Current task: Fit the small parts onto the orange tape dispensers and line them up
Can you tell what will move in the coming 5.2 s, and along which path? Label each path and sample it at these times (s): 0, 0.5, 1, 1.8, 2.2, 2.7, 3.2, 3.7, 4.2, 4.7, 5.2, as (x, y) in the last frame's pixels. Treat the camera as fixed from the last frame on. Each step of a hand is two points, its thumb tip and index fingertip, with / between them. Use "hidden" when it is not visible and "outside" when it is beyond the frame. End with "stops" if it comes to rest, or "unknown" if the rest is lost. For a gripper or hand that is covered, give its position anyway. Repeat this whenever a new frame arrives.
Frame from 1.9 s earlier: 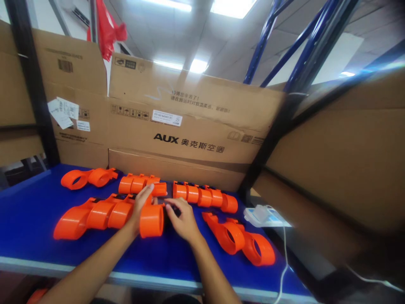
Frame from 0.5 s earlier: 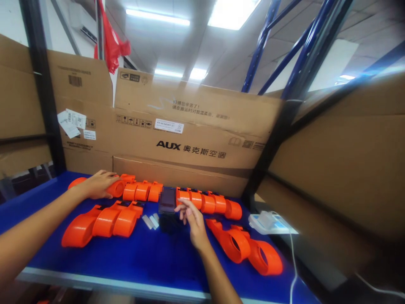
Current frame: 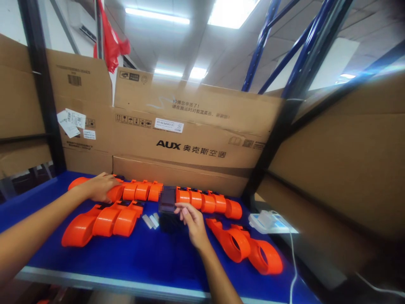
orange tape dispenser: hidden (107, 182) (107, 174) (187, 220) (173, 232) (168, 231) (170, 234) (170, 234) (150, 218) (157, 224) (165, 230)
dark blue plastic flap: hidden hidden hidden (200, 199) (183, 201) (173, 199) (175, 200) (174, 200) (160, 187) (166, 192) (172, 198)
left hand: (111, 199)/(123, 185) (112, 187)/(115, 175) (116, 166)/(114, 162) (177, 231)/(178, 211) (177, 204)/(180, 200) (170, 202)/(171, 198) (173, 204)/(173, 200) (173, 203)/(173, 200) (153, 188)/(167, 195) unknown
right hand: (183, 208)/(176, 203) (183, 207)/(177, 205) (184, 206)/(176, 207) (190, 202)/(191, 194) (177, 210)/(176, 200) (178, 209)/(176, 216) (179, 213)/(178, 218) (180, 211)/(177, 217) (173, 213)/(173, 211) (161, 228)/(160, 224) (183, 206)/(183, 196)

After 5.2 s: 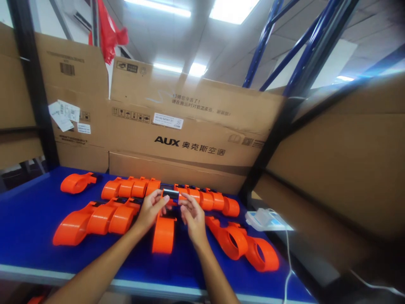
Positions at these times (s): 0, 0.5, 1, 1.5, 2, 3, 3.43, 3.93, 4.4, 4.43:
orange tape dispenser: (164, 229) (166, 231) (167, 235) (166, 232) (169, 233) (166, 239) (165, 238) (158, 230) stops
dark blue plastic flap: (171, 195) (172, 198) (171, 200) (169, 199) (169, 201) (173, 204) (172, 203) (198, 207) hidden hidden
left hand: (168, 196)/(168, 196) (173, 199)/(172, 199) (175, 202)/(169, 204) (171, 198)/(171, 199) (173, 200)/(172, 201) (173, 201)/(170, 206) (172, 201)/(171, 204) (164, 193)/(164, 199) (166, 196)/(165, 201) (167, 196)/(166, 201)
right hand: (181, 204)/(182, 193) (178, 207)/(180, 194) (178, 209)/(175, 200) (177, 210)/(175, 196) (180, 215)/(175, 198) (178, 212)/(177, 202) (178, 212)/(176, 203) (194, 203)/(191, 208) (191, 206)/(189, 209) (191, 206)/(189, 208)

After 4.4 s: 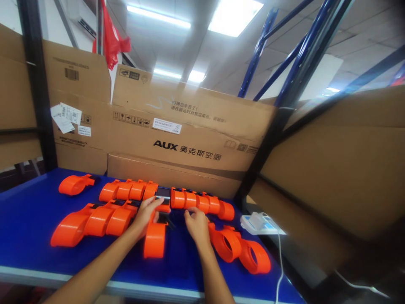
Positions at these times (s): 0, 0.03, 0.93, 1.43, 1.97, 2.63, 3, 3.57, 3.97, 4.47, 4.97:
orange tape dispenser: (156, 234) (156, 234) (153, 232) (151, 231) (157, 240) (164, 238) (164, 238) (156, 233) (143, 223) (137, 219) (160, 213)
small metal blade: hidden hidden hidden (161, 195) (170, 203) (173, 201) (174, 201) (176, 201) (183, 201) (156, 215) hidden
right hand: (187, 209)/(186, 212) (188, 208)/(186, 211) (180, 207)/(181, 203) (178, 217)/(178, 219) (173, 207)/(170, 202) (179, 204)/(177, 203) (179, 204)/(177, 201) (182, 204)/(180, 204) (188, 202)/(186, 203) (159, 215)/(157, 212) (166, 223)/(167, 202)

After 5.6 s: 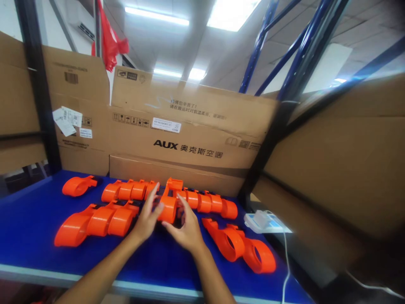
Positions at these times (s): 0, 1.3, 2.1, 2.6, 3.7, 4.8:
orange tape dispenser: (169, 204) (95, 191) stops
orange tape dispenser: (77, 186) hidden hidden (98, 165) (164, 232) (165, 234)
dark blue plastic flap: hidden hidden hidden (119, 168) (170, 200) (170, 201)
left hand: (163, 203)/(159, 186) (97, 195)/(104, 182) unknown
right hand: (166, 223)/(179, 195) (175, 212)/(172, 205) (178, 211)/(172, 208) (180, 211)/(178, 200) (174, 210)/(176, 203) (174, 211)/(169, 211)

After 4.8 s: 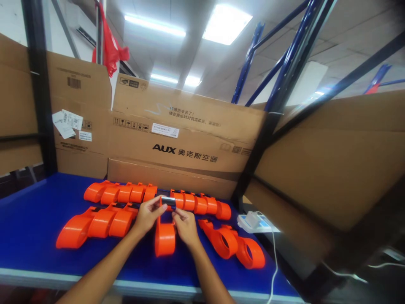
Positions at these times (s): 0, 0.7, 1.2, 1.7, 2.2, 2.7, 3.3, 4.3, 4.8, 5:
orange tape dispenser: (165, 233) (159, 220) (147, 218) (155, 228) (163, 237) (163, 239) (159, 240) (163, 239) (160, 241) (159, 241)
dark blue plastic flap: (168, 202) (163, 192) (158, 191) (164, 198) (169, 206) (167, 207) stops
left hand: (166, 205)/(166, 197) (157, 197)/(160, 199) (147, 191)/(152, 200) unknown
right hand: (173, 212)/(167, 212) (174, 209)/(174, 212) (168, 223)/(168, 224) (169, 220)/(166, 223) (173, 213)/(176, 199) (172, 215)/(172, 202) (171, 215)/(172, 201) (173, 220)/(171, 201) (175, 218)/(171, 205) (175, 218)/(170, 205)

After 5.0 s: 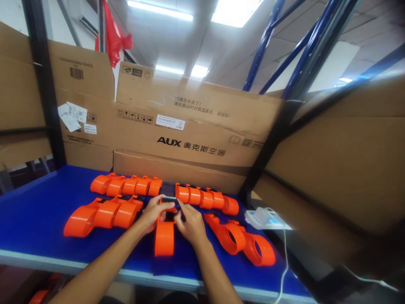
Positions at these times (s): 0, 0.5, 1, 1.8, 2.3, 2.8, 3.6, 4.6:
orange tape dispenser: (165, 234) (161, 224) (162, 225) (170, 233) (163, 227) (156, 223) (172, 238) (146, 217)
dark blue plastic flap: (170, 203) (194, 203) hidden hidden hidden hidden hidden hidden
small metal blade: hidden hidden hidden hidden hidden (166, 191) (177, 201) (187, 197)
left hand: (174, 204)/(169, 203) (167, 195)/(165, 197) (168, 196)/(166, 198) (176, 204)/(175, 199) unknown
right hand: (180, 211)/(175, 198) (194, 200)/(192, 203) (194, 206)/(191, 207) (179, 206)/(178, 197) (184, 207)/(184, 203) (180, 211)/(180, 210) (182, 204)/(181, 204) (192, 199)/(190, 199)

